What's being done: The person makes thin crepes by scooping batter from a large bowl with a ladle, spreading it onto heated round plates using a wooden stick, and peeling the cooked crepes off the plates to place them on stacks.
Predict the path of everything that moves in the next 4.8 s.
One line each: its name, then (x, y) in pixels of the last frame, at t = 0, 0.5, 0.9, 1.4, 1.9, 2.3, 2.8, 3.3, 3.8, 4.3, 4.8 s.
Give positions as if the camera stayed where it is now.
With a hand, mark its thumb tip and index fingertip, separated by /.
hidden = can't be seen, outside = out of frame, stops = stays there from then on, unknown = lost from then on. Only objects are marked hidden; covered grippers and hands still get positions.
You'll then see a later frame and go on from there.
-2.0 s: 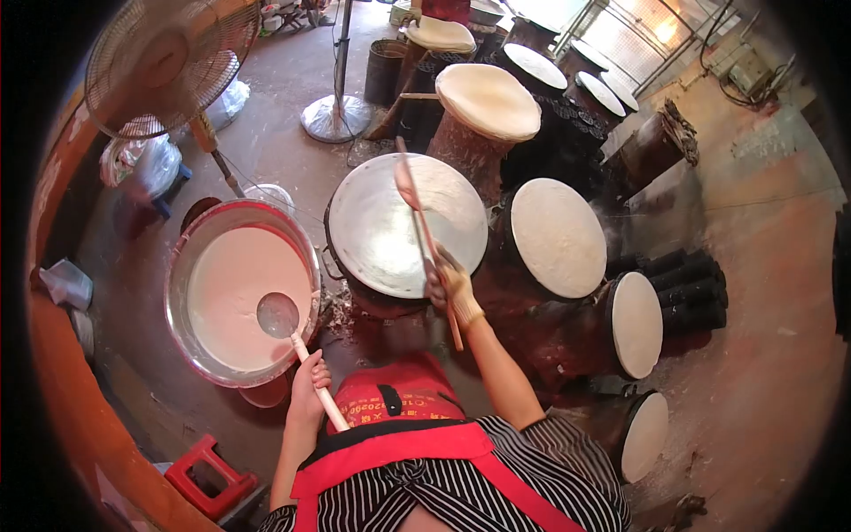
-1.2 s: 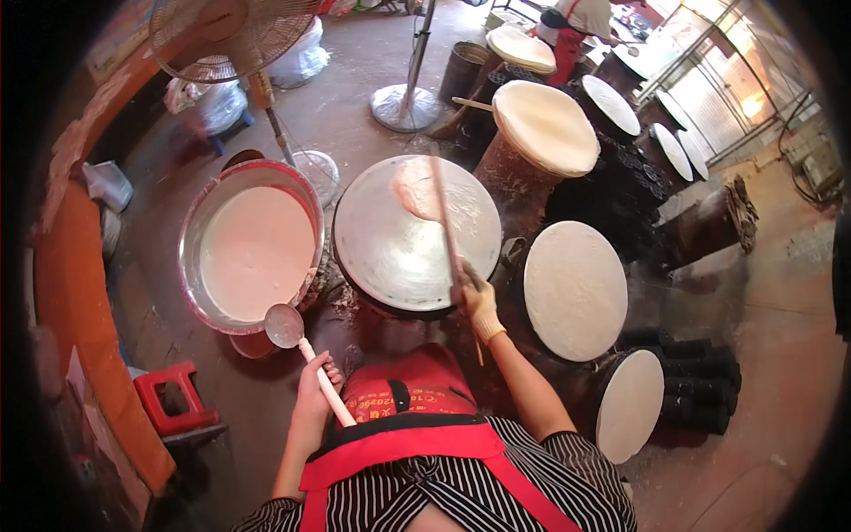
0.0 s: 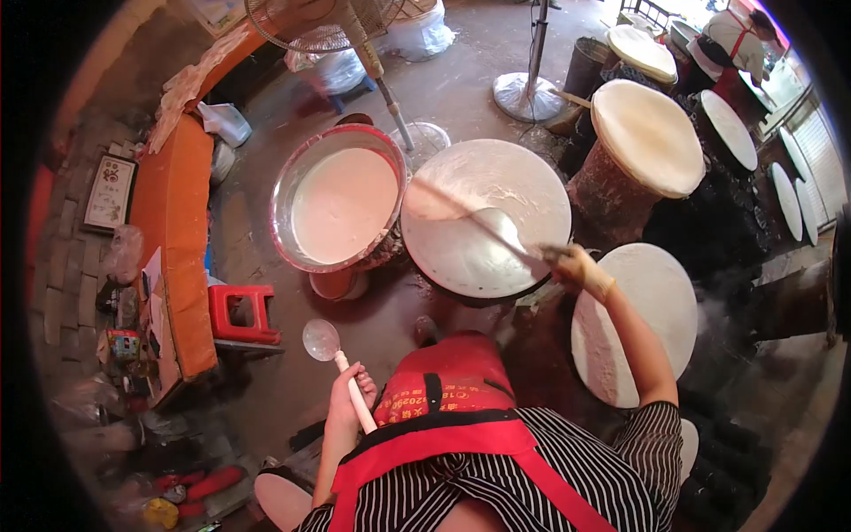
metal ladle with white handle: (344, 367) (336, 336) (296, 314) (245, 337) (265, 337) (290, 344) (337, 349) (340, 341) (323, 321) (332, 324) (418, 259)
long flat wooden spreading stick: (495, 234) (521, 266) (467, 331) (369, 235) (377, 271) (441, 316) (474, 319) (513, 278) (458, 285) (490, 297) (442, 314)
left hand: (358, 358)/(359, 365) (351, 332)/(352, 338) (306, 320)/(311, 320) (253, 337)/(262, 336) (275, 338)/(281, 337) (300, 343)/(307, 341) (350, 353)/(356, 349) (355, 349)/(361, 344) (333, 332)/(336, 329) (339, 335)/(339, 335) (425, 270)/(425, 266)
right hand: (541, 251)/(530, 241) (534, 312)/(530, 299) (443, 368)/(441, 347) (358, 242)/(359, 242) (370, 284)/(369, 284) (431, 328)/(429, 325) (470, 338)/(465, 343) (512, 291)/(521, 276) (462, 305)/(477, 294) (478, 314)/(489, 301) (432, 347)/(442, 334)

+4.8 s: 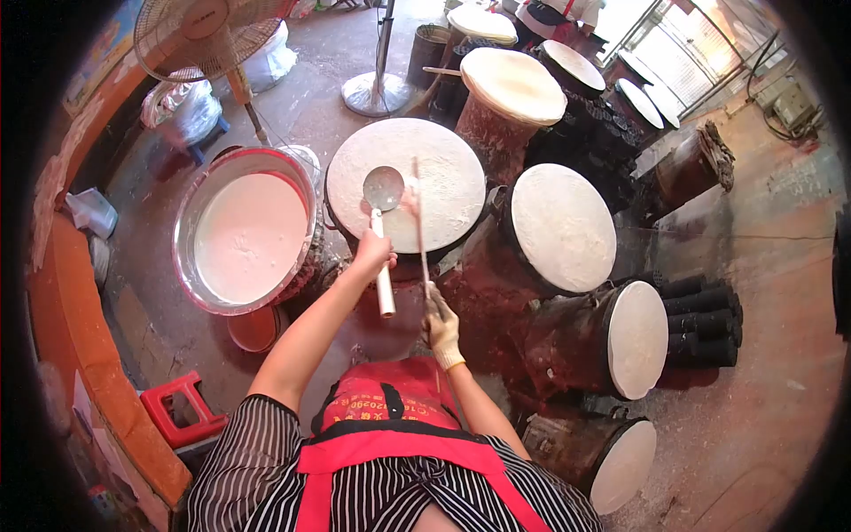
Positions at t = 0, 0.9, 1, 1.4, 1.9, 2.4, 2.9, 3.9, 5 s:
metal ladle with white handle: (378, 230) (275, 305) (277, 323) (357, 311) (589, 322) (628, 297) (617, 288) (640, 308) (640, 302)
long flat wooden spreading stick: (425, 266) (373, 276) (418, 253) (498, 263) (632, 309) (755, 384) (686, 347) (740, 330) (693, 326)
thin round cooked crepe: (637, 339) (637, 339) (637, 339) (637, 339) (637, 339) (695, 364) (649, 386) (696, 360) (634, 338)
left hand: (388, 237)/(386, 234) (287, 305)/(283, 309) (288, 323)/(284, 329) (365, 314)/(365, 317) (587, 321)/(591, 323) (627, 295)/(629, 300) (617, 288)/(619, 291) (641, 306)/(642, 308) (640, 300)/(640, 303)
right hand: (431, 299)/(431, 287) (400, 319)/(401, 295) (423, 296)/(429, 277) (504, 322)/(514, 312) (639, 341)/(643, 339) (733, 377)/(732, 374) (678, 376)/(674, 377) (730, 357)/(725, 359) (690, 357)/(687, 363)

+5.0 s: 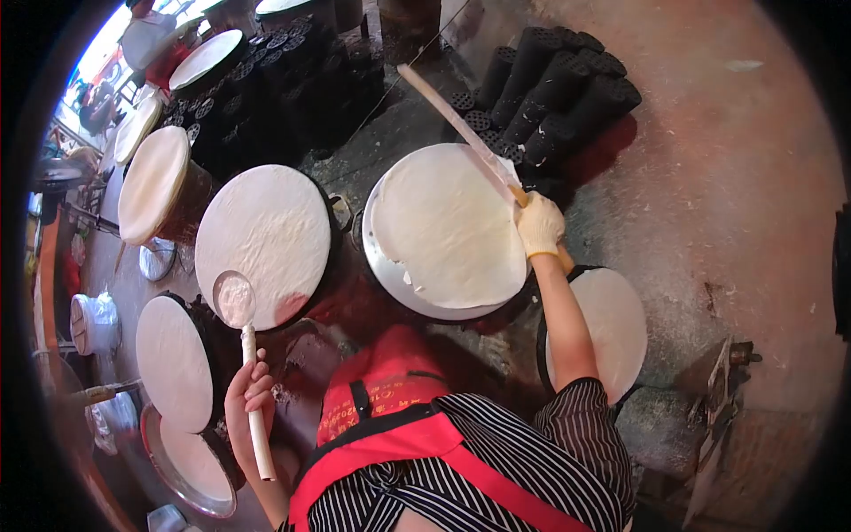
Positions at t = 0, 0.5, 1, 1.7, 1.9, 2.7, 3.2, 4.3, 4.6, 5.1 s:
metal ladle with white handle: (250, 356) (171, 395) (137, 437) (149, 456) (150, 467) (191, 470) (142, 499) (173, 505) (239, 457) (529, 287)
long flat wooden spreading stick: (484, 153) (241, 69) (88, 192) (126, 265) (101, 295) (173, 466) (158, 477) (204, 486) (336, 479) (548, 325)
thin round cooked crepe: (449, 226) (391, 153) (177, 112) (154, 185) stops
left hand: (245, 359)/(258, 348) (172, 396)/(177, 387) (137, 437)/(138, 430) (149, 461)/(148, 450) (150, 472)/(148, 460) (189, 470)/(189, 469) (140, 500)/(140, 498) (167, 504)/(177, 509) (238, 464)/(242, 459) (516, 306)/(513, 287)
right hand: (523, 195)/(530, 201) (286, 92)/(311, 79) (96, 154)/(97, 150) (134, 239)/(128, 229) (116, 277)/(108, 266) (185, 464)/(174, 461) (182, 473)/(161, 471) (258, 508)/(237, 497) (403, 515)/(398, 503) (546, 359)/(554, 337)

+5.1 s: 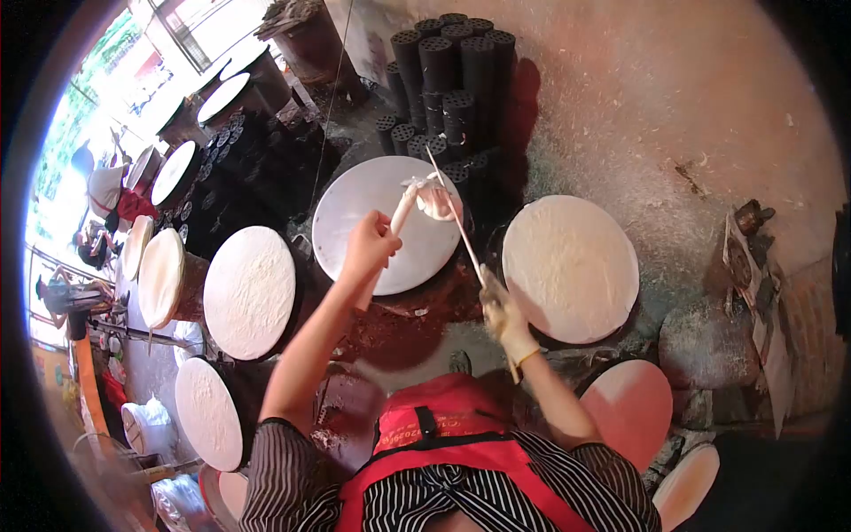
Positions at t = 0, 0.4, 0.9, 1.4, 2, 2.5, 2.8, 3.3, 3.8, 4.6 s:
metal ladle with white handle: (402, 217) (363, 179) (291, 275) (271, 335) (276, 345) (295, 347) (317, 355) (333, 374) (334, 381) (303, 366)
long flat wooden spreading stick: (472, 255) (436, 240) (411, 242) (408, 257) (414, 250) (438, 230) (392, 237) (398, 232) (411, 220) (430, 312)
left hand: (396, 236)/(389, 223) (373, 178)/(366, 183) (306, 287)/(302, 291) (287, 347)/(282, 356) (292, 354)/(294, 352) (315, 352)/(318, 349) (333, 353)/(335, 351) (347, 369)/(349, 365) (350, 378)/(351, 376) (316, 378)/(318, 372)
right hand: (485, 288)/(486, 266) (436, 271)/(442, 249) (401, 253)/(412, 243) (401, 274)/(409, 261) (414, 263)/(417, 252) (433, 255)/(433, 237) (403, 252)/(400, 240) (429, 240)/(418, 233) (450, 216)/(438, 215) (485, 352)/(477, 343)

